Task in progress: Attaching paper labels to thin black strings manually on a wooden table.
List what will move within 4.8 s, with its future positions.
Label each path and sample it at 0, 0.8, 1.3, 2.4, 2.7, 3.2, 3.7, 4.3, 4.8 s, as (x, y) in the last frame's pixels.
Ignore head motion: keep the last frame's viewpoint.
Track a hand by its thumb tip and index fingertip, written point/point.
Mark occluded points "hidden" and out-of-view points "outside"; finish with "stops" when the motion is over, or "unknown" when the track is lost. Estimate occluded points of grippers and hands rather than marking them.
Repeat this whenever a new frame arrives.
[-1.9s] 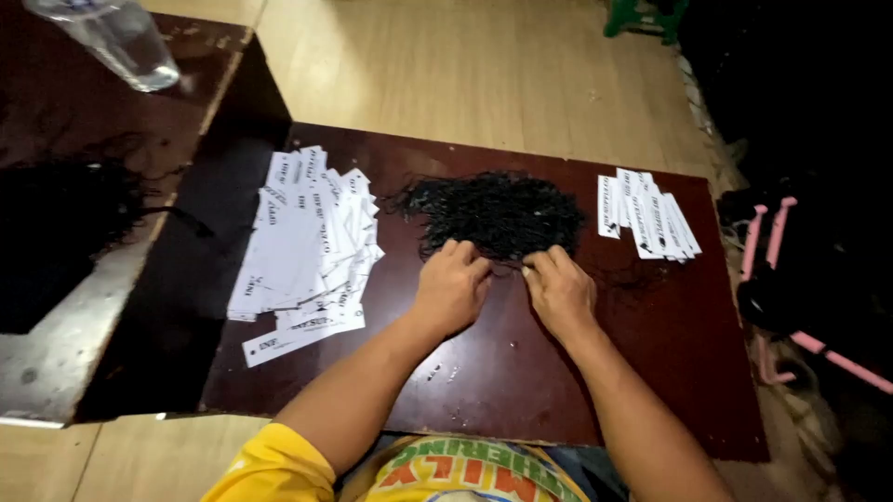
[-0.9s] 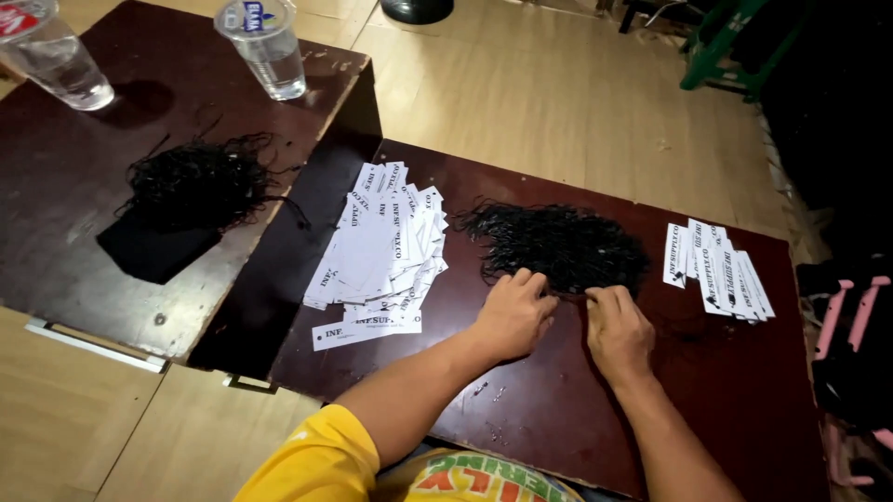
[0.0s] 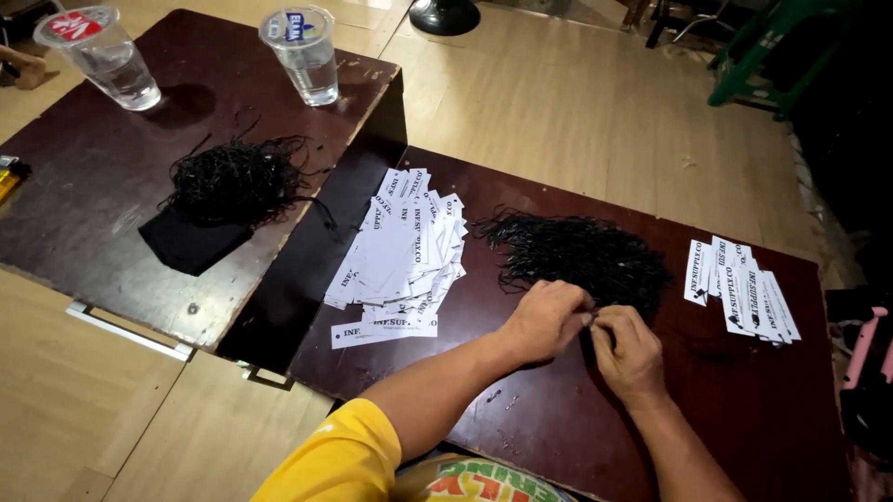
thin black string: (592, 318) (597, 297) (604, 304) (565, 327) (526, 321) (498, 319) (489, 319) stops
left hand: (590, 318)/(587, 311) (562, 277)/(562, 277) (545, 268)/(534, 268) (556, 317)/(559, 312) (529, 316)/(530, 295) (495, 307)/(499, 286) (402, 263)/(379, 256) (398, 261)/(386, 268) (388, 237)/(373, 244)
right hand: (593, 322)/(596, 325) (640, 314)/(637, 309) (670, 309)/(668, 306) (577, 333)/(572, 336) (527, 331)/(528, 320) (497, 325)/(499, 321) (490, 298)/(483, 300) (488, 306)/(483, 304) (488, 305)/(483, 303)

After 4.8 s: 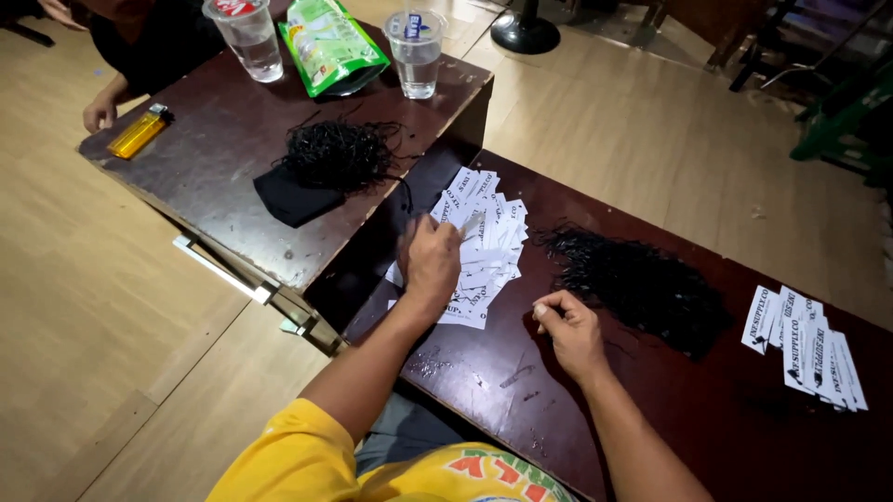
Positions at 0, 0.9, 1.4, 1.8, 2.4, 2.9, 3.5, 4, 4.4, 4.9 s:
white printed paper label: (472, 230) (588, 316) (603, 318) (601, 334) (633, 317) (606, 329) (602, 348) (582, 347) (578, 358) (569, 349)
thin black string: (539, 326) (607, 318) (617, 339) (621, 342) (622, 355) (615, 345) (618, 350) (611, 351) (607, 358) (598, 350)
left hand: (455, 228)/(440, 232) (579, 303)/(576, 305) (603, 322)/(620, 298) (599, 332)/(607, 319) (626, 341)/(627, 282) (609, 316)/(623, 303) (619, 332)/(632, 324) (607, 311)/(614, 323) (608, 321)/(609, 327) (604, 326)/(604, 328)
right hand: (539, 308)/(534, 306) (617, 302)/(613, 303) (638, 316)/(633, 315) (628, 322)/(623, 323) (648, 322)/(648, 323) (632, 319)/(632, 320) (635, 320)/(632, 323) (617, 327)/(619, 329) (611, 334)/(613, 333) (606, 330)/(607, 332)

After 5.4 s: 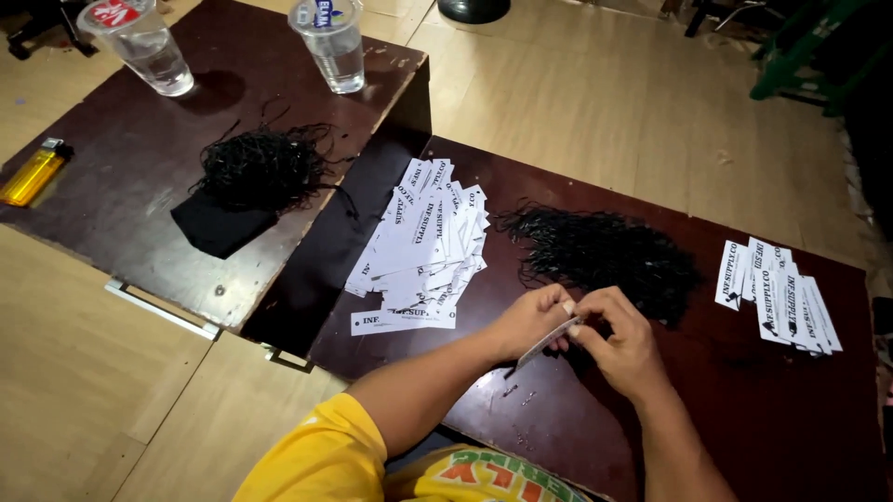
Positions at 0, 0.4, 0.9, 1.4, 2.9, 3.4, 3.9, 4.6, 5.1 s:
white printed paper label: (546, 343) (612, 269) (661, 264) (751, 316) (808, 331) stops
thin black string: (572, 340) (586, 300) (614, 318) (737, 373) hidden hidden hidden hidden hidden
thin black string: hidden hidden hidden hidden (611, 308) (634, 330) (641, 309) (603, 350) (573, 363)
left hand: (571, 307)/(574, 314) (534, 260)/(533, 266) (560, 294)/(558, 295) (583, 352)/(586, 346) (574, 309)/(578, 303) (615, 351)/(642, 318) (567, 284)/(568, 282) (595, 343)/(606, 324) (586, 320)/(593, 294)
right hand: (572, 325)/(576, 314) (630, 294)/(637, 295) (683, 290)/(689, 294) (756, 336)/(757, 339) (634, 328)/(641, 327) (626, 329)/(644, 344) (722, 322)/(729, 320) (603, 352)/(616, 335) (593, 344)/(594, 353)

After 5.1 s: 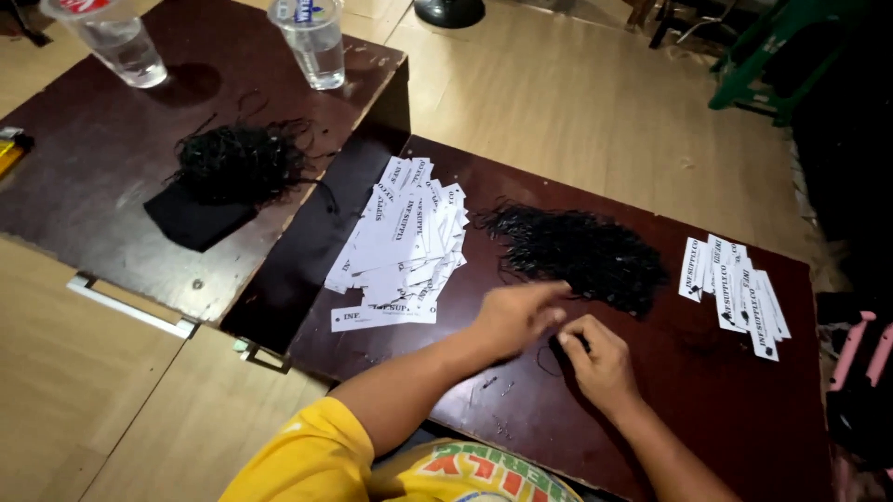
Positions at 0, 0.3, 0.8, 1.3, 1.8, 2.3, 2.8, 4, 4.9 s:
white printed paper label: hidden hidden (400, 231) (431, 250) (489, 282) (555, 303) (553, 316) (537, 326) (536, 336)
thin black string: (547, 354) (544, 348) (516, 324) (509, 328) (521, 317) (559, 337) (565, 340) (558, 341) (555, 345)
left hand: (559, 313)/(565, 287) (430, 252)/(425, 234) (391, 228)/(391, 223) (439, 250)/(433, 244) (495, 257)/(504, 246) (571, 282)/(583, 273) (574, 296)/(582, 286) (568, 293)/(569, 299) (560, 285)/(562, 296)
right hand: (566, 335)/(567, 343) (553, 317)/(551, 318) (514, 293)/(512, 296) (510, 295)/(508, 299) (530, 291)/(526, 289) (593, 289)/(589, 286) (589, 292)/(585, 293) (571, 302)/(572, 306) (559, 311)/(567, 295)

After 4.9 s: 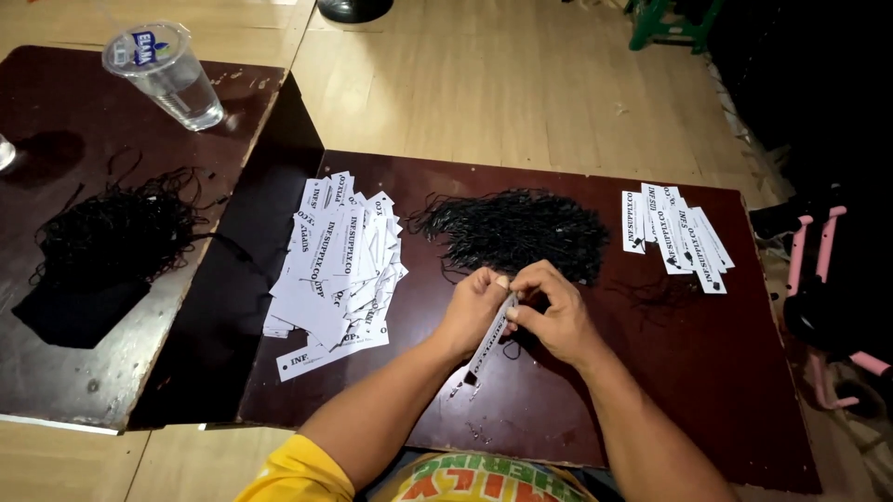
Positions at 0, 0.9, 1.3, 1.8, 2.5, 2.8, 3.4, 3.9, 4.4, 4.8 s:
white printed paper label: (491, 337) (575, 224) (668, 218) (724, 250) (717, 258) stops
thin black string: (512, 342) (558, 291) (634, 292) (691, 301) (678, 299) hidden hidden hidden hidden hidden
left hand: (505, 278)/(510, 289) (493, 273)/(489, 276) (507, 281)/(510, 273) (504, 281)/(506, 282) (504, 284)/(505, 284) (505, 283)/(506, 283) (511, 288)/(508, 282) (519, 295)/(523, 262) (508, 271)/(504, 270) (512, 279)/(508, 278)
right hand: (507, 307)/(511, 289) (578, 256)/(583, 248) (666, 250)/(666, 251) (732, 278)/(744, 271) (708, 280)/(728, 271) (605, 281)/(602, 271) (535, 284)/(536, 276) (532, 286)/(534, 291) (565, 279)/(554, 277) (532, 297)/(531, 270)

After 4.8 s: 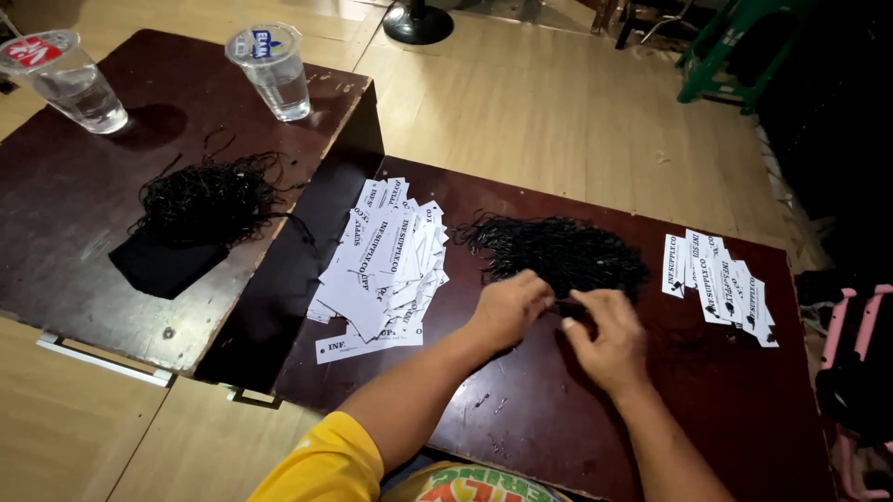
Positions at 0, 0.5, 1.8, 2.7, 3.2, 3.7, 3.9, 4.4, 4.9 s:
white printed paper label: hidden hidden hidden (405, 246) (415, 236) (463, 273) (466, 296) (479, 332) (472, 329)
thin black string: (562, 305) (569, 304) (550, 316) (464, 315) (457, 286) (477, 283) (481, 285) (495, 305) (493, 311)
left hand: (550, 300)/(546, 299) (553, 303)/(548, 302) (476, 264)/(466, 257) (398, 261)/(393, 262) (419, 248)/(417, 215) (460, 280)/(476, 249) (472, 289)/(484, 257) (491, 295)/(493, 296) (488, 294)/(492, 299)
right hand: (568, 320)/(572, 294) (590, 305)/(583, 306) (552, 320)/(553, 324) (464, 307)/(467, 315) (459, 276)/(460, 281) (481, 259)/(482, 262) (487, 264)/(487, 270) (497, 304)/(497, 308) (499, 306)/(500, 292)

